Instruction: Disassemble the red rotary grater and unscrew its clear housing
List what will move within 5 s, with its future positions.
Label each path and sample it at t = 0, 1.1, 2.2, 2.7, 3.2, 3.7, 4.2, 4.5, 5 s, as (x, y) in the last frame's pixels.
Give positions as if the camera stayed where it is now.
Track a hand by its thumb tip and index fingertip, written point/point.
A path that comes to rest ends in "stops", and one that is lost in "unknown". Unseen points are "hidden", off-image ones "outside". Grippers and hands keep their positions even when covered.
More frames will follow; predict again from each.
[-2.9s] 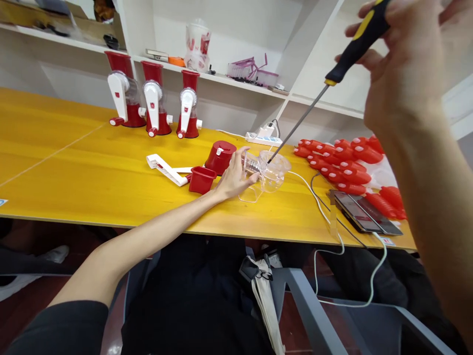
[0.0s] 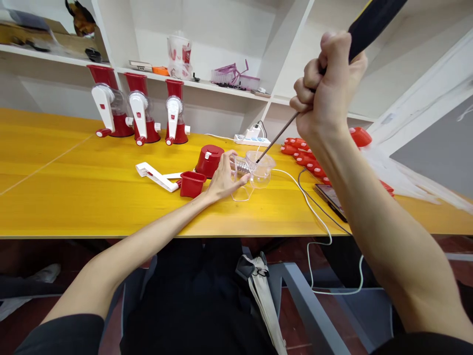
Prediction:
black and yellow screwdriver: (314, 94) (318, 91) (307, 92) (330, 92) (338, 106) (339, 103) (333, 108) (334, 113) (338, 152)
clear plastic grater housing: (253, 173) (253, 173) (253, 173) (248, 174) (250, 177) (253, 179) (251, 180) stops
left hand: (250, 177)/(236, 156) (249, 178)/(237, 157) (250, 177)/(238, 158) (254, 169)/(242, 143) (255, 169)/(249, 142) (255, 170)/(252, 146) (253, 171)/(251, 146) (250, 170)/(248, 145) (256, 175)/(254, 147)
right hand: (319, 28)/(333, 66) (329, 31)/(335, 62) (319, 34)/(326, 60) (366, 28)/(356, 63) (364, 63)/(362, 90) (360, 59)/(363, 86) (352, 45)/(353, 85) (380, 48)/(346, 98) (360, 132)/(350, 142)

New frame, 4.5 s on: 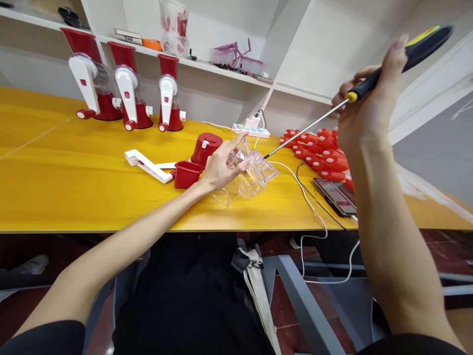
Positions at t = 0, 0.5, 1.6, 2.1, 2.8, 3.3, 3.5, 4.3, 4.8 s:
black and yellow screwdriver: (349, 99) (346, 144) (352, 116) (352, 113) (352, 114) (343, 114) (344, 114) (337, 115) (338, 115)
right hand: (420, 14)/(364, 81) (374, 122)/(360, 133) (434, 73)/(413, 73) (452, 64)/(433, 59) (446, 58)/(429, 61) (404, 97)/(408, 80) (417, 69)/(401, 77) (390, 93)/(396, 81) (388, 97)/(398, 77)

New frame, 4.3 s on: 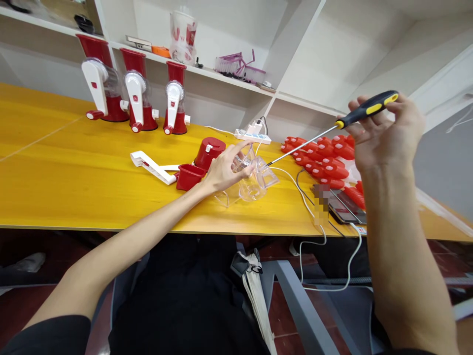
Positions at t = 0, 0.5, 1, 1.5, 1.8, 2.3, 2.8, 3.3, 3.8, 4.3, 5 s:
black and yellow screwdriver: (337, 125) (338, 125) (340, 124) (341, 122) (344, 120) (341, 121) (341, 124) (346, 124) (341, 121) (335, 152) (333, 166)
left hand: (255, 166)/(254, 144) (255, 167)/(255, 144) (255, 167)/(255, 145) (255, 168)/(255, 145) (255, 168)/(256, 145) (256, 168)/(255, 144) (256, 168)/(256, 145) (256, 167)/(256, 145) (256, 168)/(256, 144) (259, 174)/(263, 146) (266, 171)/(274, 152)
right hand: (387, 107)/(392, 96) (384, 111)/(394, 93) (390, 107)/(395, 92) (381, 107)/(384, 101) (387, 104)/(399, 91) (389, 99)/(389, 96) (388, 108)/(396, 98) (382, 97)/(399, 97) (386, 102)/(400, 95) (371, 137)/(379, 138) (364, 159)/(375, 163)

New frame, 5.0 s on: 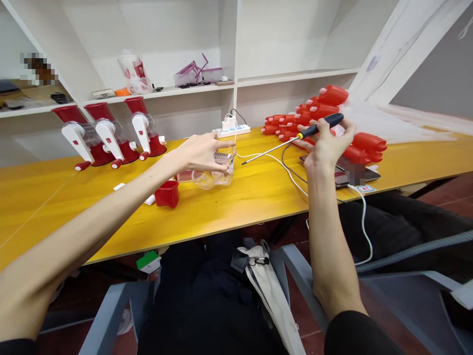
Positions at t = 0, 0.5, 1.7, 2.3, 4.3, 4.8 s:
clear plastic grater housing: (213, 170) (215, 168) (225, 172) (220, 171) (219, 179) (214, 175)
left hand: (226, 167)/(233, 146) (228, 167)/(235, 143) (225, 174)/(232, 160) (230, 168)/(221, 151) (235, 197)/(219, 167) (231, 192)/(209, 163)
right hand: (321, 120)/(336, 119) (314, 121)/(330, 117) (329, 118)/(335, 126) (330, 117)/(339, 124) unknown

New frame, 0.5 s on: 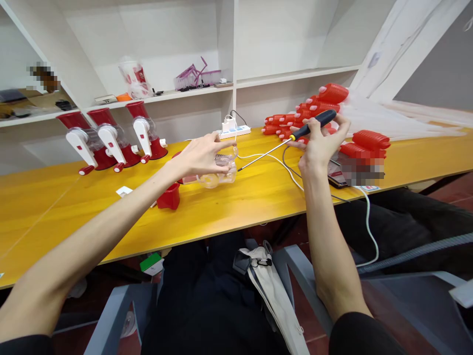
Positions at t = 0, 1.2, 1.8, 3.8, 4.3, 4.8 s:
black and yellow screwdriver: (290, 139) (296, 132) (295, 135) hidden hidden (317, 106)
clear plastic grater housing: (215, 170) (225, 173) (220, 172) (218, 180) (213, 177) (211, 174)
left hand: (228, 168)/(234, 144) (225, 175)/(231, 161) (229, 169)/(220, 153) (235, 198)/(217, 168) (231, 194)/(208, 165) (216, 180)/(216, 161)
right hand: (312, 120)/(329, 116) (328, 117)/(334, 124) (329, 116)/(338, 122) unknown

